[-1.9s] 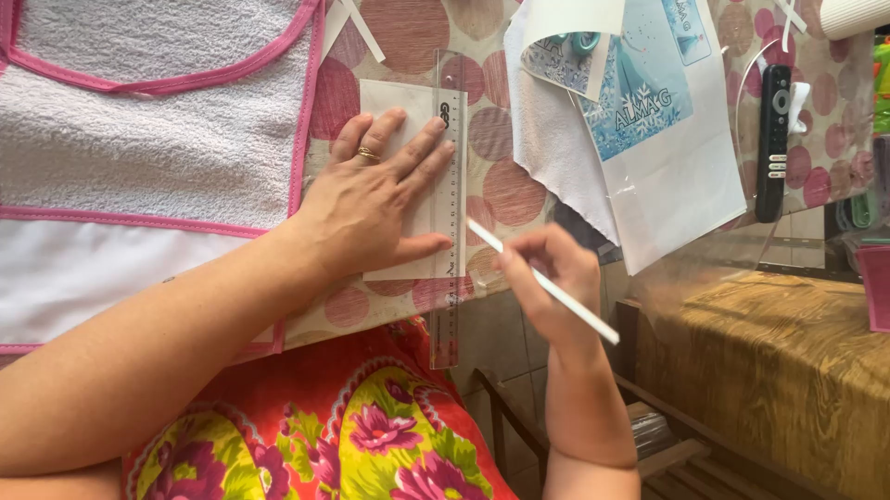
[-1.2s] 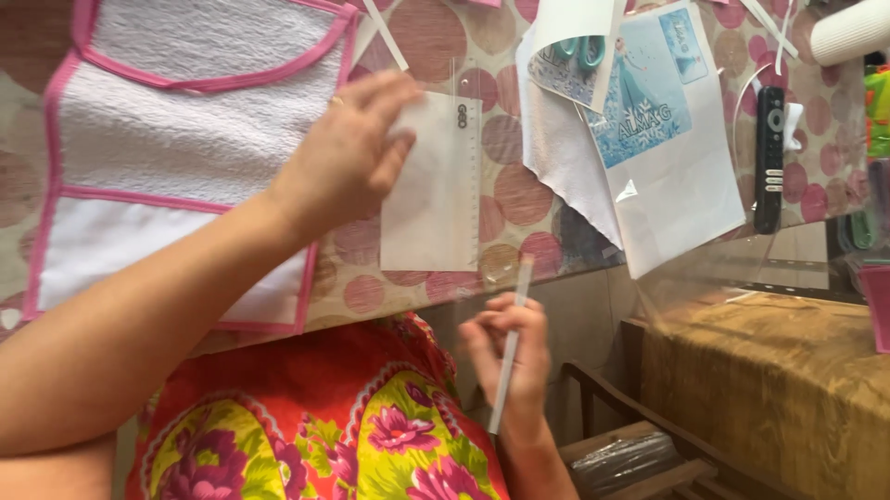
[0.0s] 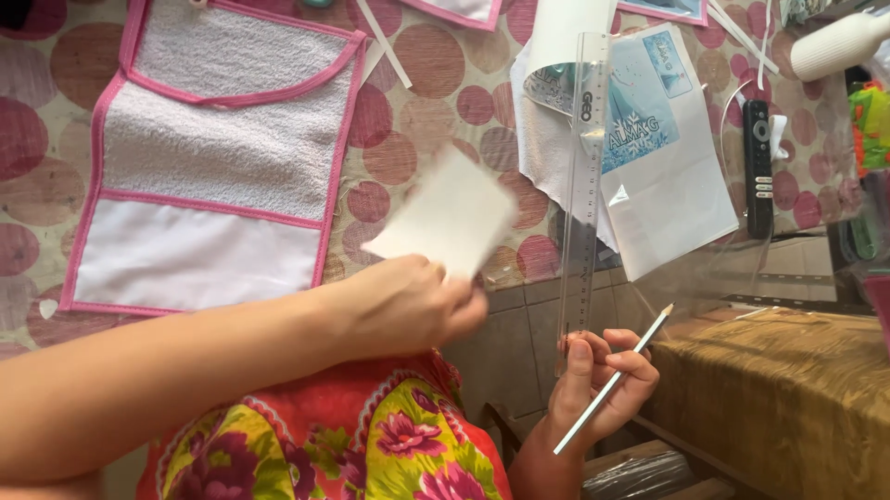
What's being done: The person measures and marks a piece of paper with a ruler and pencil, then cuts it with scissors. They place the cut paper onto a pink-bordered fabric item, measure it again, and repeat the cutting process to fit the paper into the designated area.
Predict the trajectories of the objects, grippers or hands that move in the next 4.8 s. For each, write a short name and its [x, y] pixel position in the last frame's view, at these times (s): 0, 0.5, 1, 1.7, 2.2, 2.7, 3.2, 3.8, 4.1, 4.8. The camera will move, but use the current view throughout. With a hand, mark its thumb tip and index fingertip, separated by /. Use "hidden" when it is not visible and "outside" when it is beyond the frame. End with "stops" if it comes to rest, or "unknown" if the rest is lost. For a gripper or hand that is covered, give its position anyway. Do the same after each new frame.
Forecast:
white paper piece with faint lettering: [445, 219] [410, 228] [420, 222] [422, 221] [428, 221] [421, 215] [419, 217] [430, 215] [432, 217] [416, 219]
clear plastic ruler: [583, 199] [579, 214] [513, 236] [433, 235] [433, 235] [428, 230] [418, 224] [426, 228] [433, 234] [444, 242]
white pencil: [613, 379] [615, 389] [559, 384] [474, 361] [487, 325] [456, 323] [451, 329] [457, 331] [479, 333] [472, 335]
left hand: [449, 303]/[472, 295] [373, 163]/[366, 174] [399, 170]/[402, 168] [450, 263]/[461, 205] [435, 269]/[443, 201] [431, 273]/[442, 198] [413, 261]/[430, 198] [433, 261]/[438, 205] [441, 273]/[444, 214] [447, 299]/[449, 212]
right hand: [583, 345]/[611, 362] [580, 355]/[612, 371] [530, 356]/[551, 367] [443, 354]/[455, 348] [455, 304]/[479, 307] [442, 310]/[442, 309] [446, 321]/[431, 318] [445, 319]/[440, 318] [461, 309]/[466, 312] [465, 311]/[458, 316]

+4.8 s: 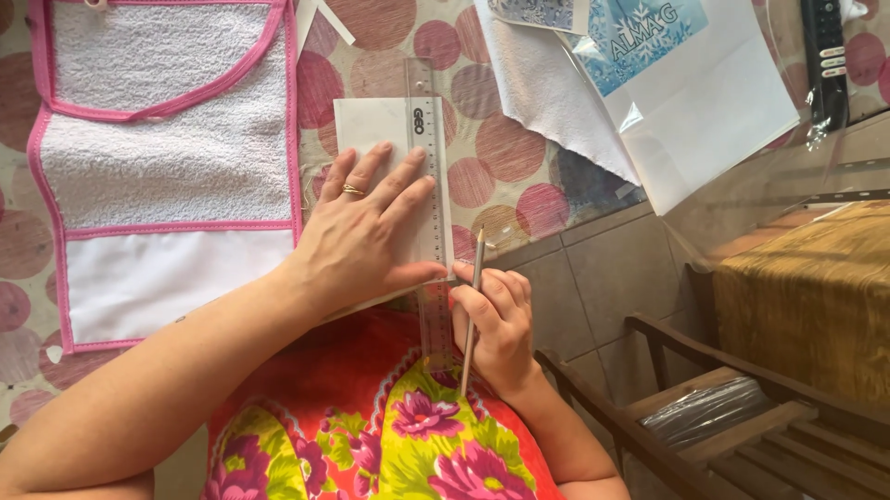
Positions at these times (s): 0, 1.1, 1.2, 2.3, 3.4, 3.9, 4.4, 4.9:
white pencil: [471, 314] [513, 301] [513, 302] [513, 302] [525, 295] [513, 190] [490, 170] [488, 170]
right hand: [462, 288]/[453, 296] [501, 272]/[483, 281] [501, 273]/[483, 280] [500, 274]/[486, 282] [503, 273]/[501, 237] [474, 163]/[483, 156] [453, 147]/[460, 140] [453, 147]/[458, 141]

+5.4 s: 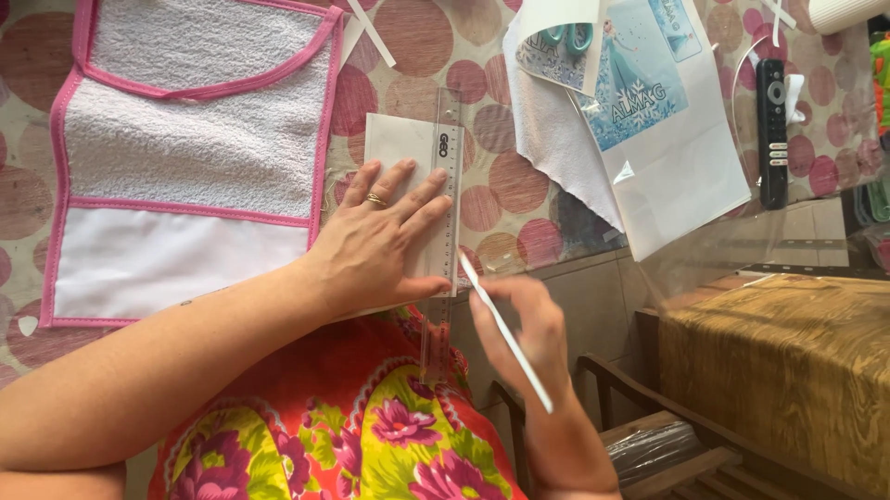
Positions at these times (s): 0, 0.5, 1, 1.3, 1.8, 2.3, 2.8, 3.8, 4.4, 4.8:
white paper piece with faint lettering: [410, 208] [411, 212] [416, 210] [417, 215] [417, 215] [396, 282] [285, 182] [25, 21] outside outside
clear plastic ruler: [442, 233] [441, 232] [499, 139] [500, 141] [506, 133] stops
white pencil: [505, 329] [479, 344] [502, 193] [513, 118] [512, 137] stops
teal scissors: [572, 37] [572, 37] [572, 37] [572, 37] [572, 37] [580, 50] [565, 23] [692, 56] outside outside
curled snowflake-print sheet: [560, 42] [560, 42] [560, 42] [560, 42] [560, 42] [560, 42] outside outside outside outside
left hand: [446, 292]/[447, 198] [414, 249]/[418, 184] [406, 306]/[418, 253] [408, 306]/[420, 246] [371, 287]/[358, 232] [344, 303]/[415, 257] [260, 223]/[300, 198] [94, 115]/[34, 31] [2, 63]/outside [6, 54]/outside
right hand: [475, 300]/[480, 288] [427, 354]/[468, 343] [519, 209]/[533, 197] [507, 164]/[535, 185] [482, 280]/[445, 254] [598, 73]/[590, 51] [583, 25]/[608, 13] [708, 60]/[724, 59] outside outside

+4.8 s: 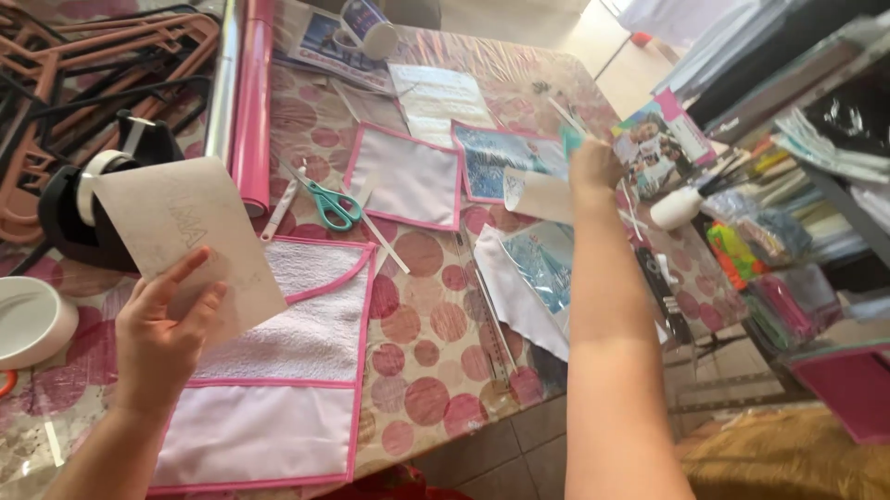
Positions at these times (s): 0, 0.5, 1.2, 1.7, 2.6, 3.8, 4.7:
white paper piece with faint lettering: [192, 250] [191, 262] [192, 266] [182, 264] [55, 257] [100, 267] [100, 272]
teal scissors: [323, 197] [323, 197] [323, 197] [315, 198] [268, 372] [277, 366] [289, 356]
teal scissors: [572, 136] [544, 225] [542, 252] stops
curled snowflake-print sheet: [540, 196] [543, 217] [538, 230] stops
left hand: [219, 292]/[201, 253] [217, 300]/[201, 257] [219, 301]/[199, 259] [212, 303]/[180, 255] [116, 305]/[31, 255] [161, 319]/[74, 263] [159, 322]/[70, 265]
right hand: [585, 154]/[583, 154] [564, 234]/[562, 230] [551, 215]/[544, 208] [338, 216]/[342, 213] [278, 406]/[288, 404] [285, 397]/[293, 395] [284, 388]/[306, 393]

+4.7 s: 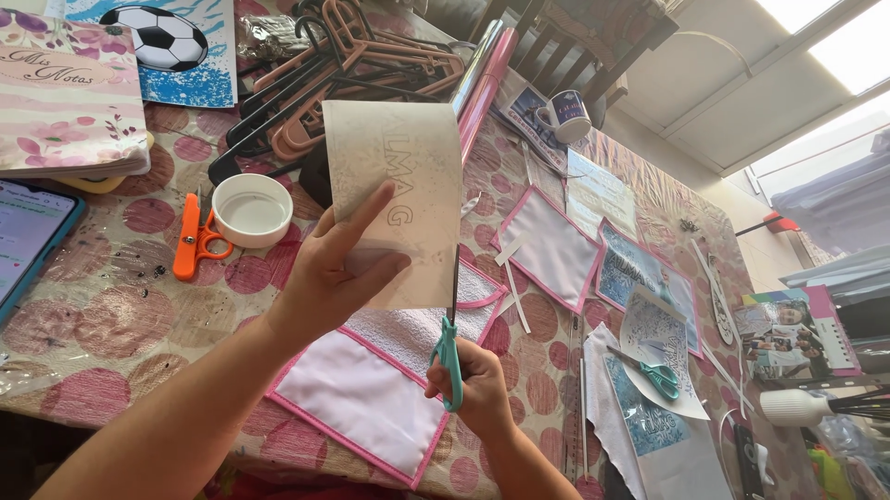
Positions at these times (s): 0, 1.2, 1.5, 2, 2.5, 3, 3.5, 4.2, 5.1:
white paper piece with faint lettering: [394, 206] [427, 242] [439, 255] [439, 257] [450, 273] [461, 287] [469, 298] [472, 302] [436, 252]
teal scissors: [449, 342] [477, 341] [489, 341] [487, 342] [500, 337] [515, 334] [522, 332] [522, 332] [539, 310]
left hand: [399, 262]/[386, 192] [421, 296]/[419, 229] [428, 308]/[430, 243] [429, 310]/[432, 244] [436, 324]/[443, 262] [442, 336]/[454, 273] [447, 345]/[461, 285] [447, 349]/[462, 287] [439, 317]/[438, 248]
right hand: [426, 366]/[434, 381] [439, 359]/[445, 372] [445, 359]/[448, 366] [440, 357]/[450, 366] [449, 358]/[454, 360] [457, 348]/[463, 351] [460, 347]/[471, 351] [465, 345]/[474, 349] [455, 329]/[473, 305]

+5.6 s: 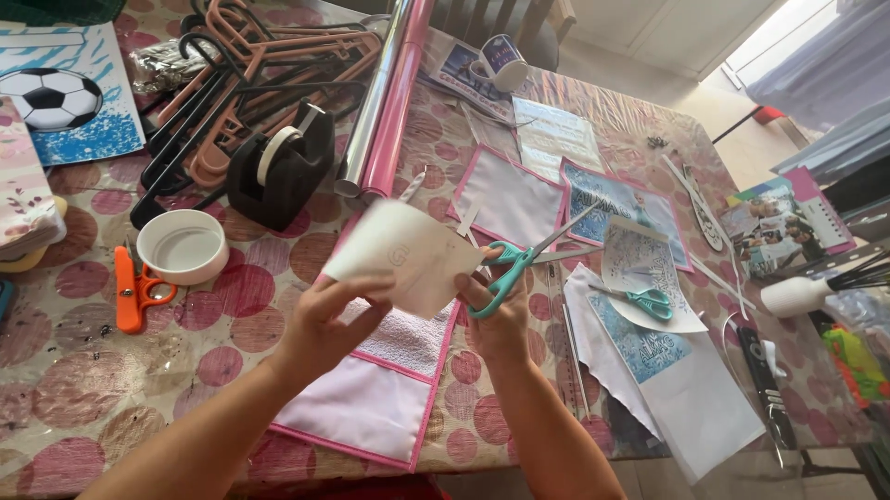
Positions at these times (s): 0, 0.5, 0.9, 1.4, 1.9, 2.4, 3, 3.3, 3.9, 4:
white paper piece with faint lettering: [403, 258] [406, 264] [364, 239] [301, 192] [316, 207] [317, 208] [317, 209] [326, 217] [336, 225] [337, 227]
teal scissors: [516, 262] [536, 258] [515, 250] [427, 294] [439, 290] [439, 289] [438, 287] [441, 287] stops
left hand: [389, 306]/[393, 278] [346, 297]/[367, 271] [332, 266]/[349, 240] [270, 241]/[272, 196] [284, 254]/[287, 209] [283, 255]/[287, 211] [282, 256]/[286, 212] [289, 266]/[294, 220] [298, 273]/[302, 227] [301, 274]/[307, 228]
right hand: [460, 276]/[489, 256] [480, 269]/[515, 248] [474, 267]/[486, 253] [418, 322]/[414, 327] [427, 316]/[422, 322] [424, 316]/[425, 324] [418, 314]/[429, 329] [420, 313]/[428, 328] stops

